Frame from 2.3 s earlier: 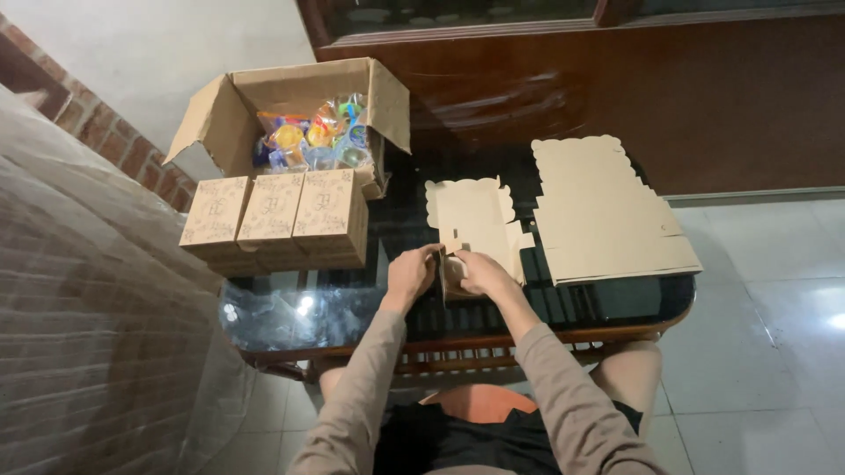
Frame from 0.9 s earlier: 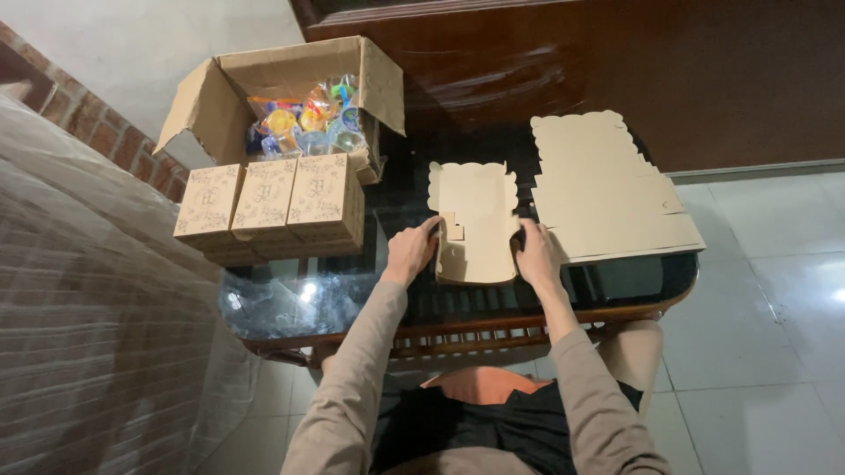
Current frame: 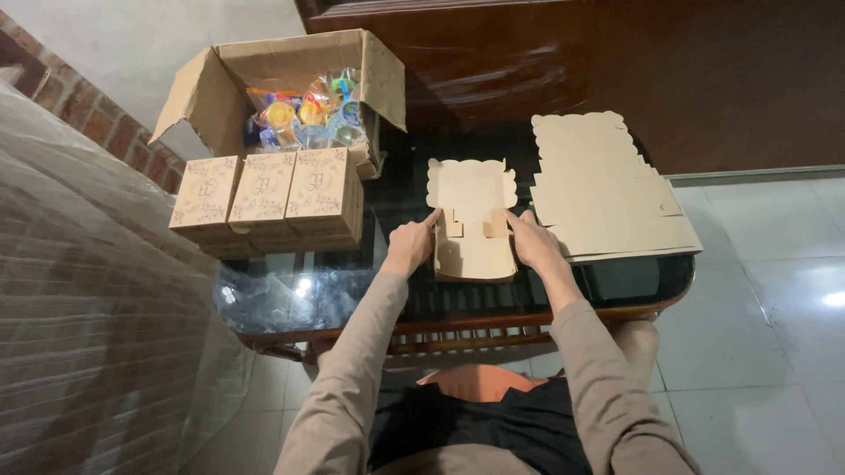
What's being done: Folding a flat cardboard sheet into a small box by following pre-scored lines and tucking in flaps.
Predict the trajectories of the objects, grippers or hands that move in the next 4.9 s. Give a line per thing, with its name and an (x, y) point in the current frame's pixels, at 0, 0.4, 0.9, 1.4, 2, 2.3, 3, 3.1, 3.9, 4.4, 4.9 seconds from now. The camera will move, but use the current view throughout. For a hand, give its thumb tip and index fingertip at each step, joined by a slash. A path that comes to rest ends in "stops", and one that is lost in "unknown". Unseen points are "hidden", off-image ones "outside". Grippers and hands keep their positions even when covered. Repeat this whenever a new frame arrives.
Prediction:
left hand: (432, 232)/(439, 212) (431, 235)/(438, 223) (430, 234)/(438, 211) (423, 240)/(430, 220) (487, 255)/(491, 251) (503, 245)/(494, 239) (520, 219)/(498, 235) (516, 225)/(497, 232) (522, 222)/(508, 238) (509, 230)/(504, 234) (518, 222)/(508, 230)
right hand: (511, 232)/(501, 213) (513, 234)/(510, 237) (513, 234)/(503, 217) (512, 237)/(507, 228) (511, 212)/(501, 202) (509, 208)/(499, 205) (526, 207)/(513, 214) (525, 205)/(513, 215) (506, 203)/(498, 184) (493, 208)/(494, 209) (523, 219)/(530, 220)

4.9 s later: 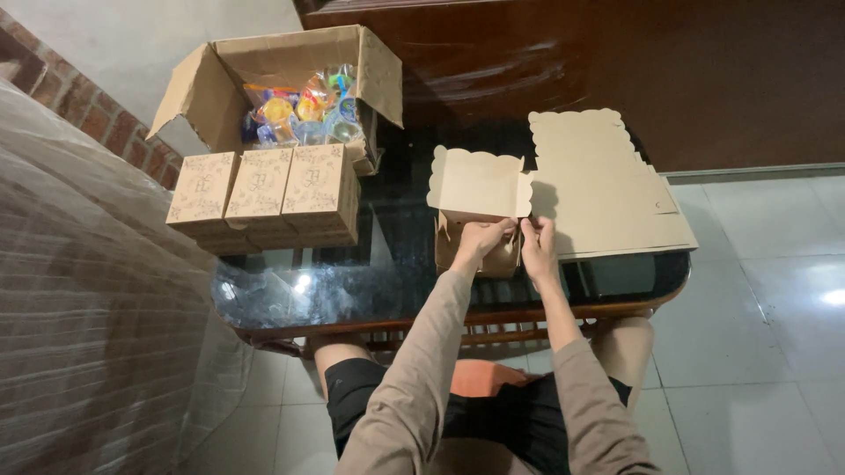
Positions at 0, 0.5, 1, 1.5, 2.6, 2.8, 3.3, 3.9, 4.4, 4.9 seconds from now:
right hand: (523, 218)/(530, 218) (512, 221)/(514, 224) (519, 229)/(517, 231) (518, 224)/(517, 226) (510, 231)/(517, 227) (508, 230)/(515, 227) (514, 225)/(519, 228) stops

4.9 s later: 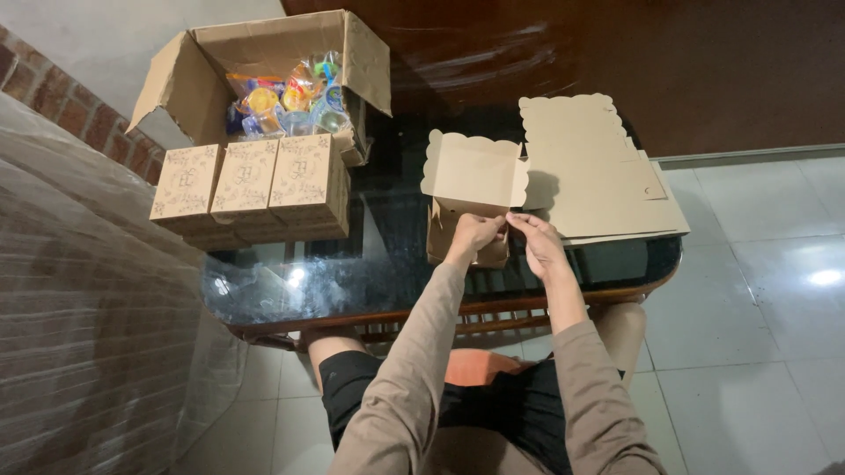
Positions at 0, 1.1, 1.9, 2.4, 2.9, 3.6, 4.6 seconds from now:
left hand: (502, 221)/(502, 226) (441, 215)/(439, 225) (431, 203)/(435, 221) (435, 213)/(435, 217) (433, 221)/(441, 219) (440, 222)/(440, 222) (445, 221)/(441, 221)
right hand: (505, 215)/(508, 215) (477, 212)/(482, 212) (445, 214)/(444, 221) (438, 207)/(443, 213) (440, 212)/(442, 216) (442, 219)/(440, 222) (444, 215)/(445, 217)

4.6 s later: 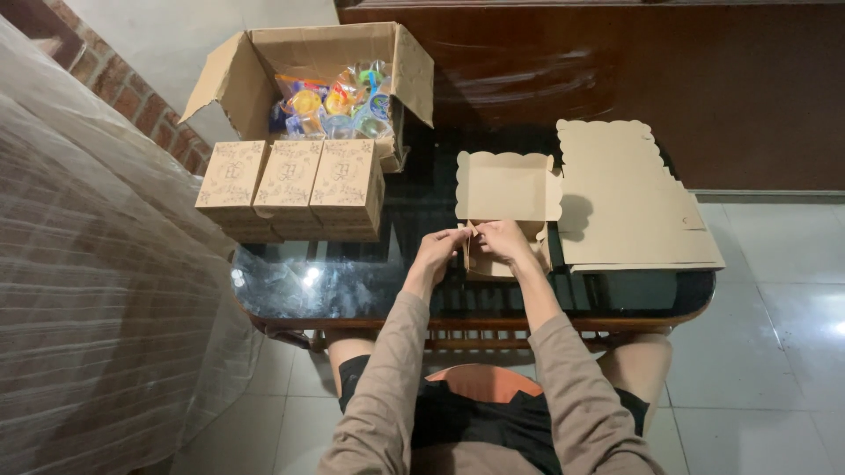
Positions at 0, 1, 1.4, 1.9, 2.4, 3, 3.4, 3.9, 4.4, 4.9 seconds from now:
scalloped cardboard box blank: (507, 218) (504, 217) (504, 218) (503, 217) (512, 220) (507, 228) (514, 233) (512, 236) (509, 236) (505, 233)
left hand: (474, 232)/(469, 232) (468, 226)/(460, 229) (466, 228)/(462, 230) (468, 228)/(463, 229) (472, 228)/(466, 230) (517, 201)/(509, 184) (548, 193)/(550, 181) (539, 198)/(548, 191) (536, 199)/(543, 186) (443, 184)/(456, 182)
right hand: (473, 226)/(473, 228) (470, 230)/(471, 234) (464, 232)/(467, 235) (504, 215)/(503, 209) (557, 196)/(556, 194) (547, 203)/(548, 204) (555, 211)/(551, 209) (560, 201)/(559, 200) (549, 233)/(549, 233) (545, 230)/(547, 231)

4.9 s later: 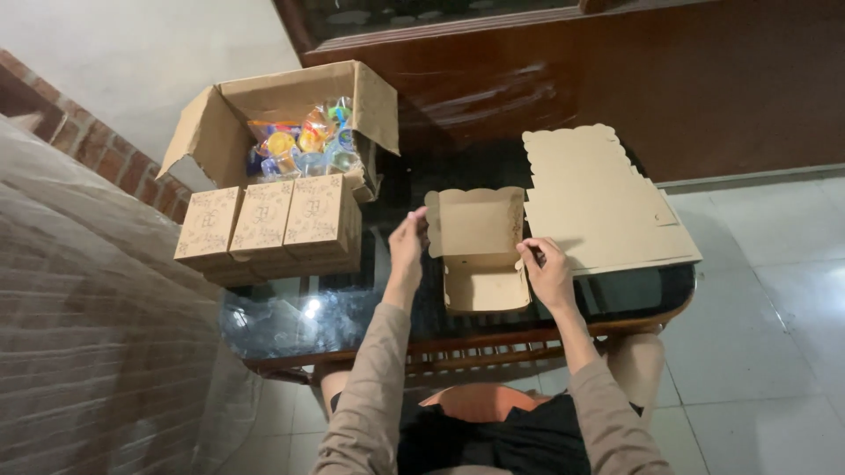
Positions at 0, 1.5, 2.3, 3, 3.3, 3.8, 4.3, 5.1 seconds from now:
scalloped cardboard box blank: (481, 252) (481, 259) (478, 259) (484, 259) (487, 262) (498, 263) (490, 265) (486, 279)
left hand: (414, 211)/(427, 207) (449, 226)/(447, 213) (443, 222)/(444, 219) (466, 242)/(448, 213) (463, 221)/(453, 191) (435, 222)/(449, 209) (441, 233)/(460, 220) (489, 237)/(497, 231)
right hand: (519, 245)/(521, 245) (448, 216)/(452, 216) (454, 216)/(450, 214) (456, 219)/(454, 216) (477, 222)/(488, 171) (543, 216)/(533, 201) (544, 225)/(526, 215) (515, 236)/(516, 231)

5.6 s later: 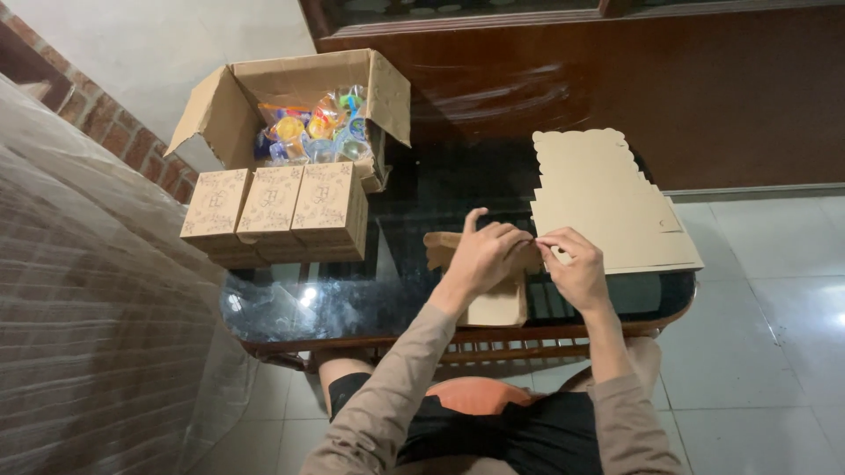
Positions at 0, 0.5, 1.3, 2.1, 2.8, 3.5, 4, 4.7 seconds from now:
left hand: (526, 244)/(526, 240) (479, 242)/(482, 239) (452, 248)/(456, 229) (459, 228)/(456, 226) (461, 235)/(451, 230) (505, 247)/(496, 245) (545, 238)/(533, 239) (537, 225)/(535, 233)
right hand: (536, 243)/(532, 242) (539, 246)/(539, 245) (541, 251)/(539, 229) (546, 231)/(545, 237) (531, 251)/(539, 245) (543, 245)/(558, 225) (540, 249)/(551, 227) (543, 250)/(541, 244)

